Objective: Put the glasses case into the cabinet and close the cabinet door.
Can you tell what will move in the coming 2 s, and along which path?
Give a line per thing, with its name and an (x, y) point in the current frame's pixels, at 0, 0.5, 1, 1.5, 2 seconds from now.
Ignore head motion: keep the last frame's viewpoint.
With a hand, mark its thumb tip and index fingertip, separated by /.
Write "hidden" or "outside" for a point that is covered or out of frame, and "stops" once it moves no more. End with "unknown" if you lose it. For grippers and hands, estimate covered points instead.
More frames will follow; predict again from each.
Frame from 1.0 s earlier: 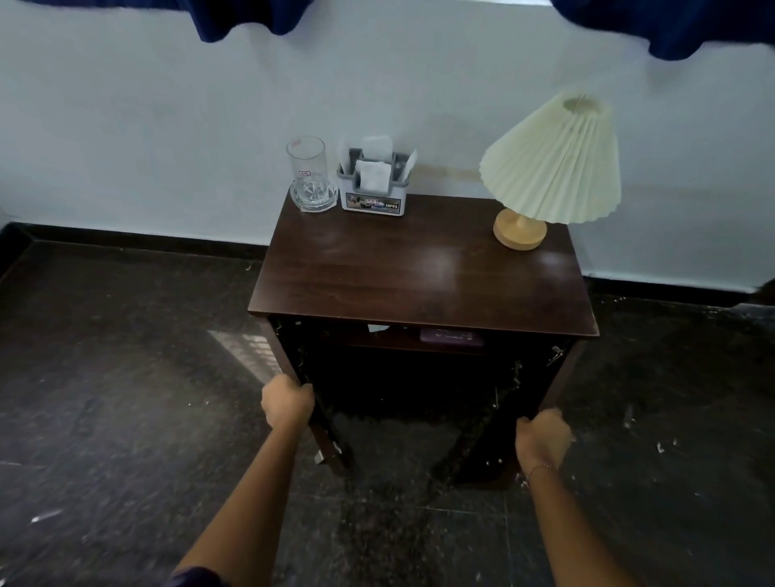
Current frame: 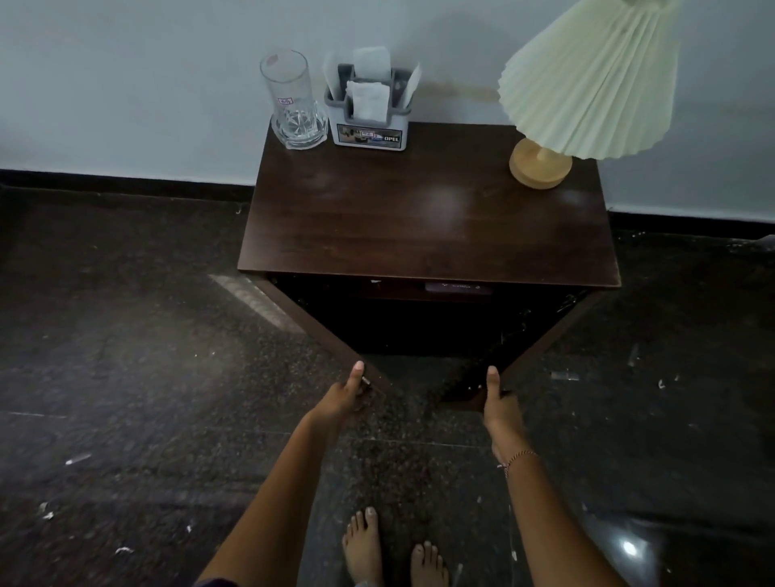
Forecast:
dark wooden cabinet door: (322, 339) (338, 322) (343, 308) (337, 298) (333, 295)
dark wooden cabinet door: (524, 352) (515, 340) (509, 314) (509, 303) (510, 302)
left hand: (363, 366)/(372, 380) (382, 359)/(384, 360) (392, 336)/(390, 336) (397, 315)/(395, 318) (401, 303)/(397, 309)
right hand: (490, 365)/(484, 395) (473, 389)/(473, 381) (447, 348)/(453, 342) (438, 319)/(446, 315) (437, 309)/(445, 306)

